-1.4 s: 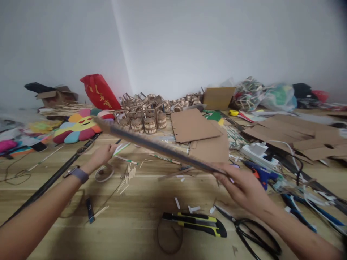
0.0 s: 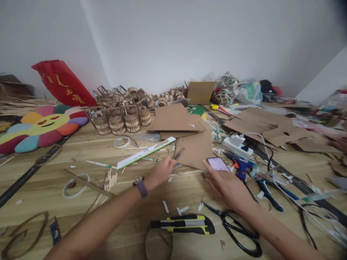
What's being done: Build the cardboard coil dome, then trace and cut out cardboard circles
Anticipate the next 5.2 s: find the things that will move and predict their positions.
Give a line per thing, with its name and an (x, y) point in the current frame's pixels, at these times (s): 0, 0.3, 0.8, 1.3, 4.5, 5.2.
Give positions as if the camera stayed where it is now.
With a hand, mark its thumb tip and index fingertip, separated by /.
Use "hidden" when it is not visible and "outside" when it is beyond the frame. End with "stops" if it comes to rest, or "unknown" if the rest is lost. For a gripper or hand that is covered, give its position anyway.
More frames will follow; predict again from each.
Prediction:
black and clear pen: (178, 155) (198, 193) (221, 182) (219, 184) (233, 130) (243, 124)
wide brown cardboard sheet: (175, 119) (175, 119) (175, 119) (175, 119) (176, 102) (170, 121)
creased rectangular cardboard sheet: (194, 147) (194, 147) (194, 147) (194, 147) (220, 114) (216, 111)
brown cardboard sheet with stepped edge: (193, 124) (193, 124) (193, 124) (193, 124) (181, 104) hidden
left hand: (174, 162)/(171, 166) (186, 184)/(183, 187) (167, 159)/(165, 154) (180, 144)/(177, 141) (170, 120)/(169, 115) (173, 145)/(175, 138)
right hand: (209, 178)/(202, 164) (203, 185)/(201, 183) (222, 180)/(229, 178) (221, 181)/(226, 178) (236, 120)/(240, 118) (240, 115)/(240, 117)

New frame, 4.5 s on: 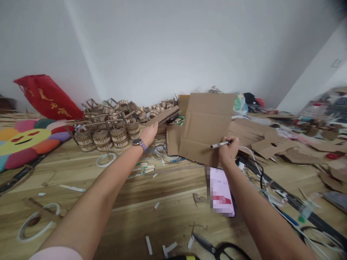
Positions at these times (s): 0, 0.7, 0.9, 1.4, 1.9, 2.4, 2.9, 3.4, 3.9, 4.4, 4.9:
yellow and black utility knife: outside outside outside outside outside outside outside outside (190, 208) (195, 212) (195, 212)
thin cardboard ring: outside outside outside outside outside outside outside outside outside outside (132, 248)
long cardboard strip with one white and green side: (121, 176) (121, 176) (122, 169) (97, 169) (126, 161) (176, 164) stops
black and clear pen: (221, 144) (230, 140) (212, 149) (207, 173) (166, 194) (187, 225) (198, 181) stops
wide brown cardboard sheet: (162, 117) (156, 137) stops
creased rectangular cardboard sheet: (207, 129) (202, 126) (186, 144) (181, 171) (149, 203) (146, 206) (145, 203) (143, 198) (141, 201) stops
brown cardboard sheet with stepped edge: (169, 118) hidden hidden hidden (182, 140) stops
left hand: (158, 134)/(157, 129) (162, 161)/(164, 153) (143, 167)/(143, 159) (119, 162)/(117, 157) (129, 160)/(131, 152) (177, 172)/(182, 164) (150, 187)/(154, 176) (123, 244)/(133, 230) (116, 257)/(125, 247) outside outside/(136, 234)
right hand: (223, 134)/(227, 132) (226, 130)/(226, 132) (206, 141)/(207, 139) (199, 163)/(204, 167) (166, 187)/(168, 185) (186, 215)/(186, 215) (200, 179)/(194, 174) outside (192, 213)/(191, 201) (171, 230)/(167, 222) outside

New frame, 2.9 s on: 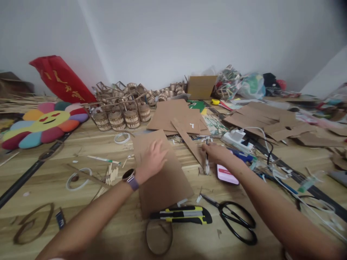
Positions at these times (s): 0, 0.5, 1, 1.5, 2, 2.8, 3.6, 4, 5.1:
yellow and black utility knife: (182, 214) (176, 215) (200, 177) (205, 179) stops
thin cardboard ring: (159, 235) (159, 235) (159, 235) (161, 240) (152, 201) (150, 201) (148, 205) (150, 211) (157, 188)
creased rectangular cardboard sheet: (160, 171) (159, 167) (157, 169) (157, 169) (157, 169) (154, 169) (160, 176) (158, 181) (158, 181)
white tape ring: (122, 137) (122, 137) (122, 137) (122, 137) (122, 137) (122, 137) (122, 137) (122, 137) (116, 133)
left hand: (164, 159)/(167, 151) (145, 197)/(152, 189) (141, 204)/(147, 200) outside/(159, 235) (155, 212)/(154, 192) (152, 216)/(154, 196) (149, 221)/(148, 200) (136, 183)/(136, 177) (120, 137)/(118, 137)
right hand: (209, 155)/(204, 151) (182, 232)/(174, 212) (200, 180)/(200, 173) (183, 191)/(179, 186) (173, 238)/(163, 218) (180, 189)/(177, 177) (187, 192)/(179, 185) (172, 207)/(163, 199) (166, 191)/(164, 196)

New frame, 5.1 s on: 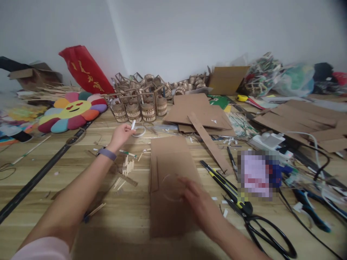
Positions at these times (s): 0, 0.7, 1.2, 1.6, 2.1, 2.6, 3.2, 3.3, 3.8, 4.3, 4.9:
thin cardboard ring: (173, 188) (195, 147) stops
white tape ring: (133, 126) (164, 205) (167, 205) (166, 210) (167, 214) stops
left hand: (137, 130)/(135, 130) (155, 228)/(162, 213) (153, 232)/(159, 203) (155, 232)/(157, 200) (159, 234)/(159, 201) (157, 234)/(156, 200) (156, 236)/(155, 200) (157, 236)/(155, 200) (159, 236)/(157, 200) (163, 235)/(157, 198) (163, 234)/(159, 198)
right hand: (185, 193)/(182, 197) (188, 189)/(183, 187) (179, 206)/(175, 197) (178, 209)/(173, 201) (178, 210)/(174, 205) stops

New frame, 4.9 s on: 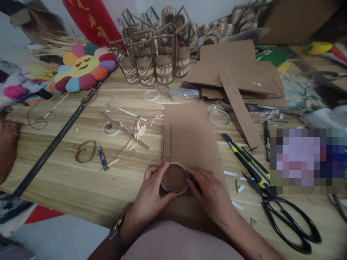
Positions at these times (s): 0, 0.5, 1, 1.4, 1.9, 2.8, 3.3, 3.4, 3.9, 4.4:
black and clear pen: (267, 139) (267, 139) (267, 139) (268, 140) (332, 153) (203, 173) (203, 172) (206, 171) (207, 173) (195, 179)
left hand: (171, 192)/(170, 163) (169, 190)/(170, 162) (170, 189)/(176, 166) (171, 190)/(178, 167) (173, 192)/(177, 166) (175, 193)/(177, 165) (171, 192)/(175, 162) (171, 192)/(173, 162) (169, 193)/(171, 165) (167, 190)/(169, 165)
right hand: (189, 178)/(185, 171) (191, 178)/(185, 170) (251, 154)/(245, 151) (260, 132)/(264, 134) (314, 134)/(271, 133) (179, 174)/(179, 175) (183, 170)/(183, 172) (188, 168)/(186, 171) (188, 170)/(185, 173) (175, 181)/(173, 180)

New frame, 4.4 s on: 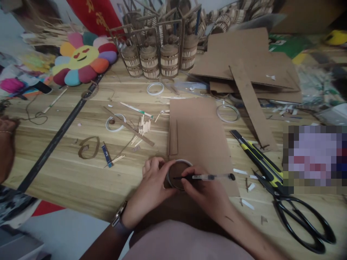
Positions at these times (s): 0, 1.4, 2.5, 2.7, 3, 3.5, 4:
black and clear pen: (205, 177) (202, 190) (213, 190) (209, 190) (210, 190) (234, 180) (205, 182)
left hand: (175, 188)/(176, 163) (173, 189)/(176, 163) (177, 190)/(176, 164) (175, 189)/(175, 164) (182, 190)/(175, 162) (184, 189)/(176, 163) (180, 187)/(174, 163)
right hand: (185, 179)/(182, 179) (180, 178)/(177, 181) (195, 179)/(192, 174) (193, 181)/(190, 174) (193, 183)/(191, 175) (202, 171)/(191, 169) (184, 175)/(185, 178)

